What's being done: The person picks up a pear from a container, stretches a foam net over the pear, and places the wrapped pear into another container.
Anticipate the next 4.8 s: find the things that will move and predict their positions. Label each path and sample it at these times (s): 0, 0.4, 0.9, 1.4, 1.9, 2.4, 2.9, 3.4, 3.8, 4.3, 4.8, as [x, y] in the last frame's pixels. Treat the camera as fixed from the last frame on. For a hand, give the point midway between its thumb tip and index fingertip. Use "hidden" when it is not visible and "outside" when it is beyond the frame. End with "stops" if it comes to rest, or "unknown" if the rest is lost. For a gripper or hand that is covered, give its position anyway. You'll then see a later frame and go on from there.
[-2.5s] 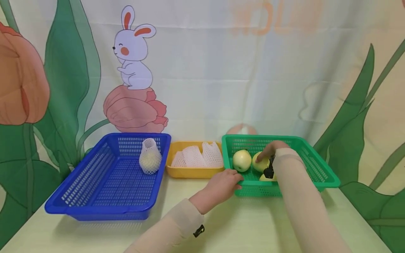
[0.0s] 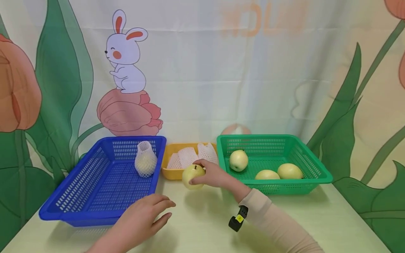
yellow pear: [193, 177] [192, 186] stops
white foam net: [187, 156] [187, 156] [187, 156] [187, 156] [187, 156] [187, 156] [187, 156] [187, 156] [192, 157] [190, 150] [191, 135]
left hand: [172, 200] [171, 205] [171, 208] [169, 206] [172, 182] [185, 150] [196, 147] [188, 153] [185, 157] [182, 145] [181, 133]
right hand: [189, 167] [188, 176] [188, 177] [190, 177] [195, 186] [189, 214] [187, 226] [188, 227] [189, 226] [192, 219] [197, 185]

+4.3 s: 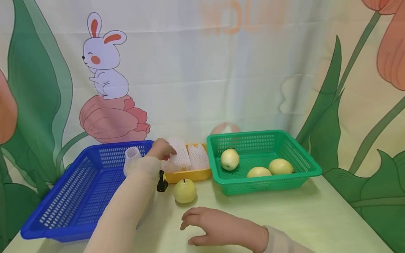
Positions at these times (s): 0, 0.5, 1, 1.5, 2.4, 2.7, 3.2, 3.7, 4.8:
white foam net: [179, 153] [178, 138] [181, 158] [185, 161] [189, 164] [186, 162] [188, 173] [186, 185] [188, 195]
left hand: [172, 148] [169, 136] [173, 153] [182, 157] [183, 160] [169, 158] [171, 177] [170, 189] [175, 209]
right hand: [184, 224] [188, 189] [185, 171] [182, 166] [191, 161] [201, 160] [200, 165] [198, 186] [199, 198]

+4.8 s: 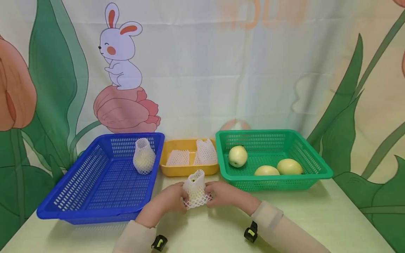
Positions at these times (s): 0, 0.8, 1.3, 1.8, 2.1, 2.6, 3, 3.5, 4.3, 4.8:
yellow pear: [195, 190] [195, 190] [197, 191] [199, 188] [199, 184] [198, 177] [186, 164] [155, 140] [124, 123] [120, 128]
white foam net: [196, 189] [196, 192] [197, 192] [199, 190] [199, 186] [197, 178] [186, 166] [154, 143] [123, 125] [120, 130]
left hand: [182, 201] [184, 199] [189, 180] [194, 179] [194, 176] [192, 169] [182, 158] [154, 136] [126, 121] [123, 125]
right hand: [206, 193] [204, 193] [207, 197] [207, 195] [208, 196] [208, 193] [202, 191] [186, 185] [155, 184] [137, 194]

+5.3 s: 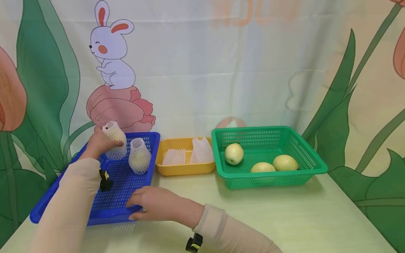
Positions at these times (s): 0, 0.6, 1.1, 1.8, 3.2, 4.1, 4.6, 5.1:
yellow pear: [115, 139] [116, 150] [119, 156] [117, 159] stops
white foam net: [115, 141] [116, 151] [119, 157] stops
left hand: [118, 135] [119, 145] [122, 151] [120, 143] [169, 151] [221, 169] [223, 174] [221, 176]
right hand: [133, 203] [136, 202] [136, 203] [136, 203] [193, 163] [222, 125] [225, 122] [229, 129]

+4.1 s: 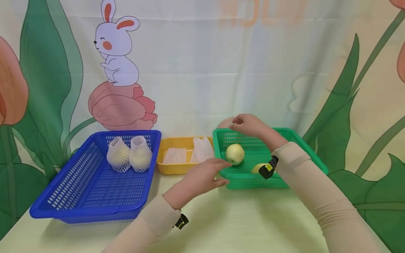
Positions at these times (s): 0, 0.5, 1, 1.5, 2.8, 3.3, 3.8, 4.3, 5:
yellow pear: [235, 154] [235, 154] [235, 154] [235, 154] [238, 146] [238, 127] [228, 131] [210, 151] [191, 173]
left hand: [222, 169] [224, 173] [221, 176] [222, 176] [224, 174] [223, 171] [203, 181] [186, 192] [180, 211]
right hand: [224, 125] [227, 123] [230, 130] [226, 138] [230, 136] [229, 122] [221, 126] [205, 144] [187, 165]

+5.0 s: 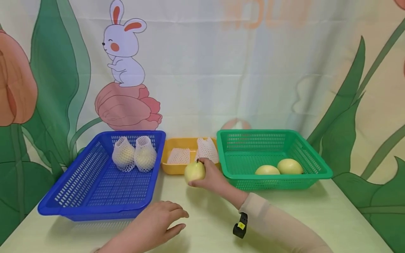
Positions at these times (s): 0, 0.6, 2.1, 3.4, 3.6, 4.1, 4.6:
yellow pear: [195, 174] [191, 182] stops
left hand: [184, 211] [184, 219] [184, 161] [200, 147] [200, 149] [203, 151] [205, 149]
right hand: [191, 166] [188, 173] [194, 186] [198, 197] stops

